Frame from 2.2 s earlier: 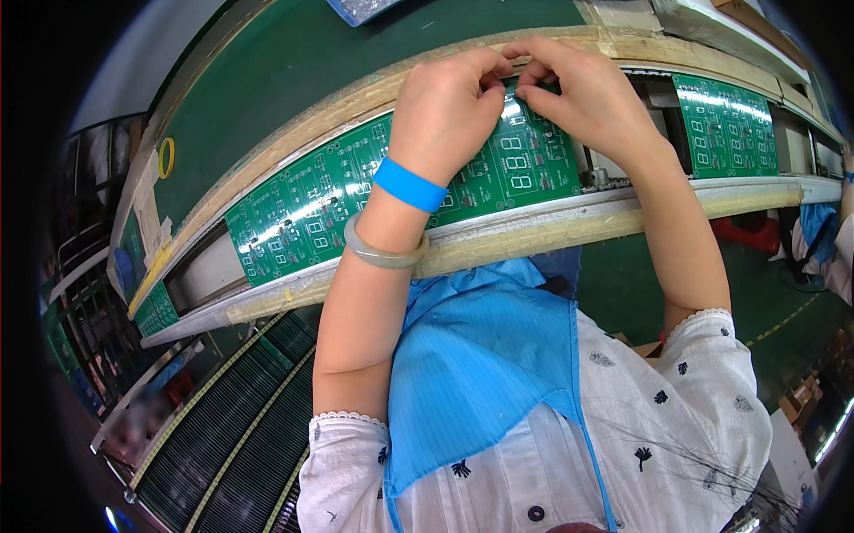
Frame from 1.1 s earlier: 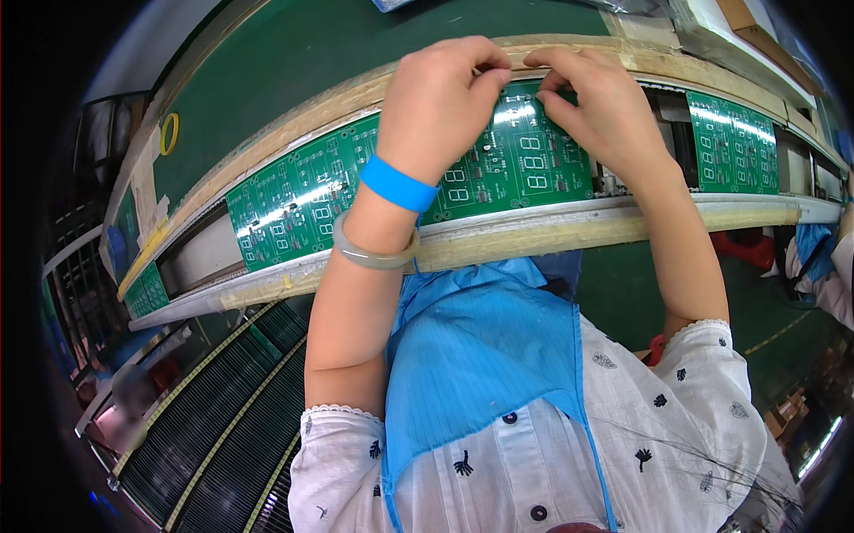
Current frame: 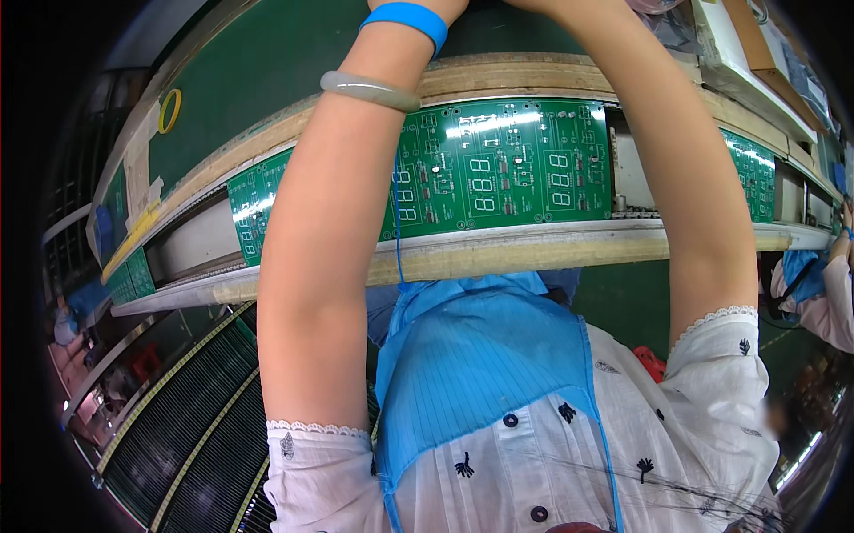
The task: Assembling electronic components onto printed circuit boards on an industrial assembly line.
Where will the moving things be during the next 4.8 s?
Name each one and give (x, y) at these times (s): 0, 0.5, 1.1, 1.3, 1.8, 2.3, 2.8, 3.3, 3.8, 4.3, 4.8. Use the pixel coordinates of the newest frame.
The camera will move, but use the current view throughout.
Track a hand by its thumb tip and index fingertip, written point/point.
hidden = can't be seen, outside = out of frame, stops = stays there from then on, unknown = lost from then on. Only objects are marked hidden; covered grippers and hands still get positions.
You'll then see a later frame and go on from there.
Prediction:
small clear LED: hidden hidden (575, 68) (570, 79) (566, 85) (554, 107) (552, 106) (548, 100) hidden hidden hidden
small clear LED: hidden hidden hidden (536, 49) (532, 81) (526, 88) (525, 89) (521, 84) hidden hidden hidden
left hand: outside outside (511, 13)/(510, 4) (524, 53)/(528, 43) (520, 88)/(525, 67) (515, 93)/(520, 76) (517, 97)/(522, 79) (518, 93)/(519, 77) (526, 100)/(528, 89) (536, 101)/(538, 88) (518, 105)/(517, 94)
right hand: outside outside (588, 68)/(575, 48) (587, 83)/(577, 64) (580, 92)/(572, 75) (567, 112)/(565, 97) (565, 110)/(564, 99) (559, 108)/(561, 99) (568, 120)/(569, 109) (578, 102)/(582, 90) (582, 98)/(584, 96)

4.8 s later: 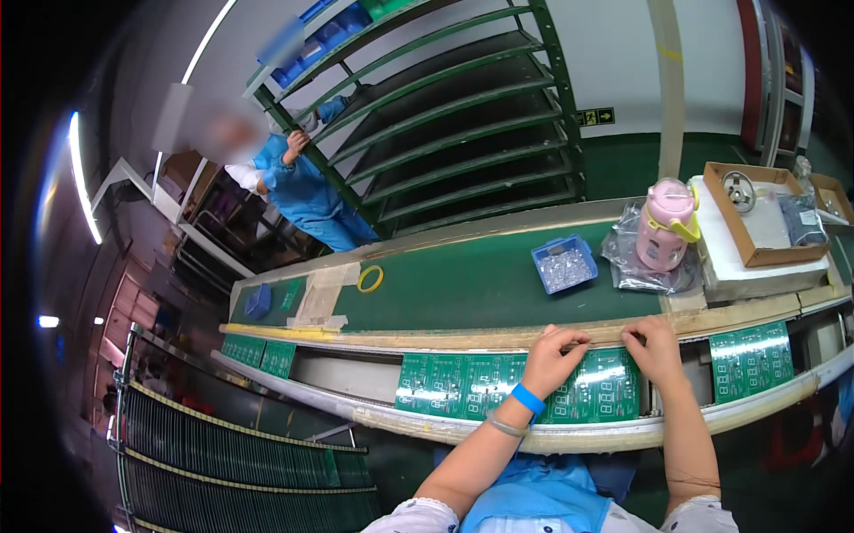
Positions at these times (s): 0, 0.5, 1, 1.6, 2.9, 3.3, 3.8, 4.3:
left hand: (587, 347)/(587, 340) (587, 337)/(589, 327) (595, 350)/(599, 342) (594, 348)/(601, 343) (554, 262)/(555, 262) (550, 258)/(554, 259) (553, 256)/(552, 254) (560, 329)/(563, 320)
right hand: (628, 338)/(630, 336) (627, 317)/(630, 313) (628, 322)/(631, 318) (626, 324)/(629, 319) (578, 255)/(573, 254) (573, 253)/(573, 252) (571, 244)/(571, 240) (597, 315)/(593, 302)

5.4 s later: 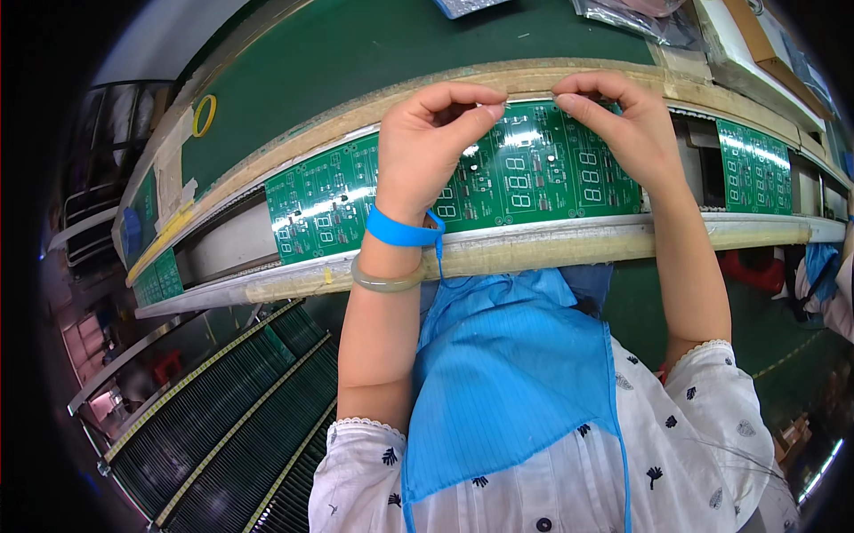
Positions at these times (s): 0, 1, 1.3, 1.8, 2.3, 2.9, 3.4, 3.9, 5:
small clear LED: (554, 97) (522, 107) (519, 110) hidden hidden hidden hidden hidden hidden
left hand: (496, 109)/(499, 94) (495, 113)/(495, 99) (496, 113)/(496, 99) (506, 114)/(507, 98) (510, 116)/(510, 99) (514, 109)/(510, 97) outside outside outside
right hand: (563, 102)/(558, 90) (532, 111)/(533, 102) (528, 112)/(532, 102) (535, 104)/(539, 89) (542, 103)/(548, 87) (550, 84)/(552, 72) outside outside (545, 44)/(534, 29)

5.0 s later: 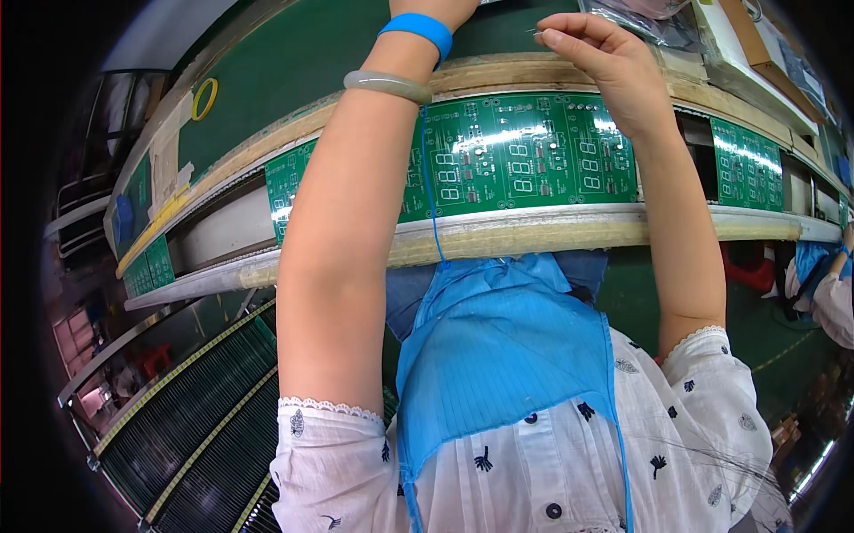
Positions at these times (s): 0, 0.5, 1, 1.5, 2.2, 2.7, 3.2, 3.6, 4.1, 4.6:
small clear LED: (539, 36) (533, 44) (530, 61) (511, 100) (510, 101) (509, 100) (510, 100) (510, 102) stops
small clear LED: hidden hidden hidden (469, 74) (477, 79) (476, 74) (474, 75) (475, 76) (477, 78) (484, 84)
left hand: outside outside (464, 7)/(462, 1) (465, 79)/(464, 69) (470, 83)/(472, 73) (471, 84)/(471, 70) (470, 83)/(469, 72) (471, 82)/(469, 71) (473, 85)/(471, 73) (479, 90)/(475, 79)
right hand: (552, 38)/(541, 24) (546, 47)/(536, 35) (541, 63)/(535, 53) (521, 103)/(520, 91) (518, 101)/(518, 93) (520, 99)/(520, 91) (522, 98)/(521, 90) (521, 99)/(521, 91) (517, 102)/(522, 95) (513, 104)/(517, 94)

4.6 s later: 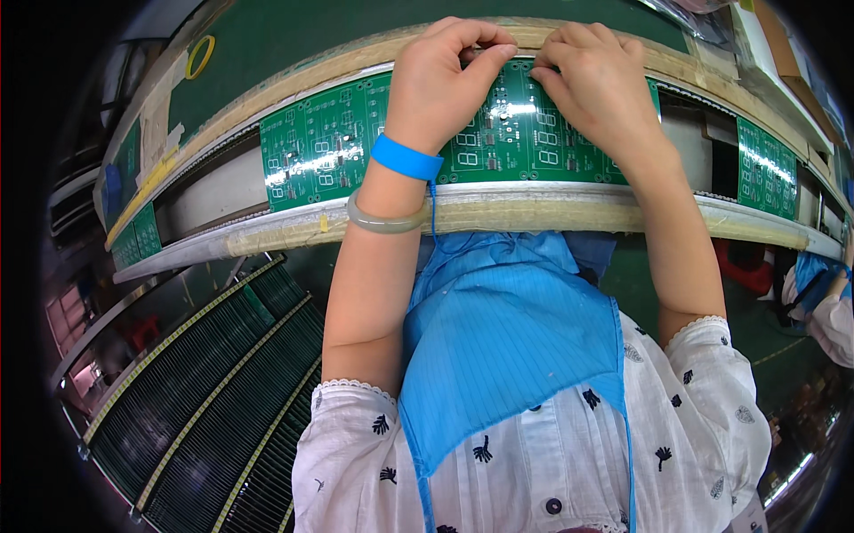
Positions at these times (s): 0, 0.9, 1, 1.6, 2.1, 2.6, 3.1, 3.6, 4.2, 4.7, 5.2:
small clear LED: (532, 69) (536, 71) (539, 71) (550, 74) (545, 74) hidden hidden hidden hidden hidden hidden
small clear LED: (515, 47) (520, 53) (520, 52) (506, 51) (518, 57) (534, 69) (527, 72) (529, 74) hidden hidden hidden
left hand: (509, 52)/(505, 41) (513, 57)/(508, 49) (513, 58)/(508, 49) (497, 52)/(494, 48) (508, 60)/(505, 54) (524, 69)/(522, 65) (519, 69)/(521, 71) (522, 73)/(519, 66) outside outside outside
right hand: (543, 72)/(547, 62) (547, 71)/(555, 64) (549, 72)/(556, 64) (562, 77)/(564, 68) (558, 75)/(555, 63) (570, 71)/(563, 55) (574, 66)/(569, 52) (575, 71)/(572, 56) outside outside outside

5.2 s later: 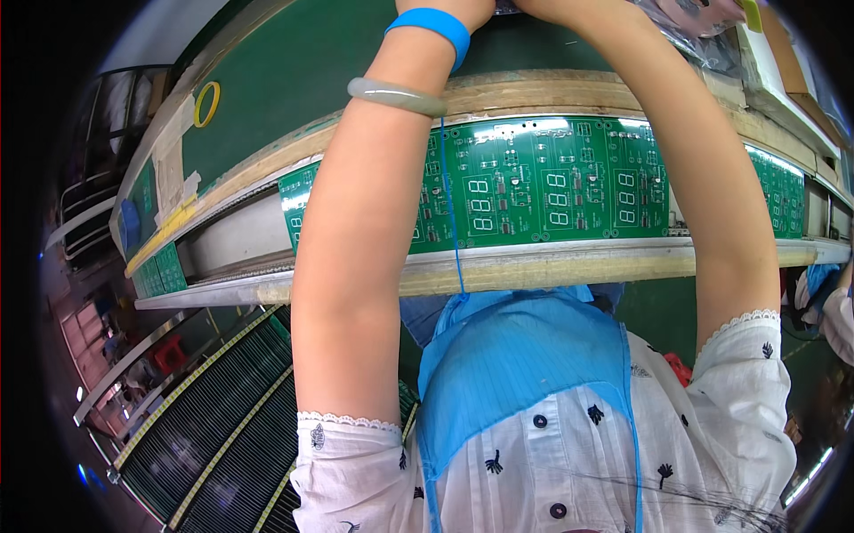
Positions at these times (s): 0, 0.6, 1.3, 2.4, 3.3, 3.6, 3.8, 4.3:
small clear LED: hidden hidden (474, 30) (486, 105) (493, 123) stops
small clear LED: hidden hidden (443, 67) (423, 103) (433, 104) (431, 105) (442, 107) (443, 108)
left hand: outside outside (437, 73)/(448, 55) (416, 104)/(435, 92) (425, 106)/(444, 91) (430, 114)/(448, 97) (433, 111)/(449, 94) (437, 112)/(450, 96)
right hand: outside outside (492, 38)/(480, 22) (499, 111)/(489, 96) (505, 128)/(493, 113) stops

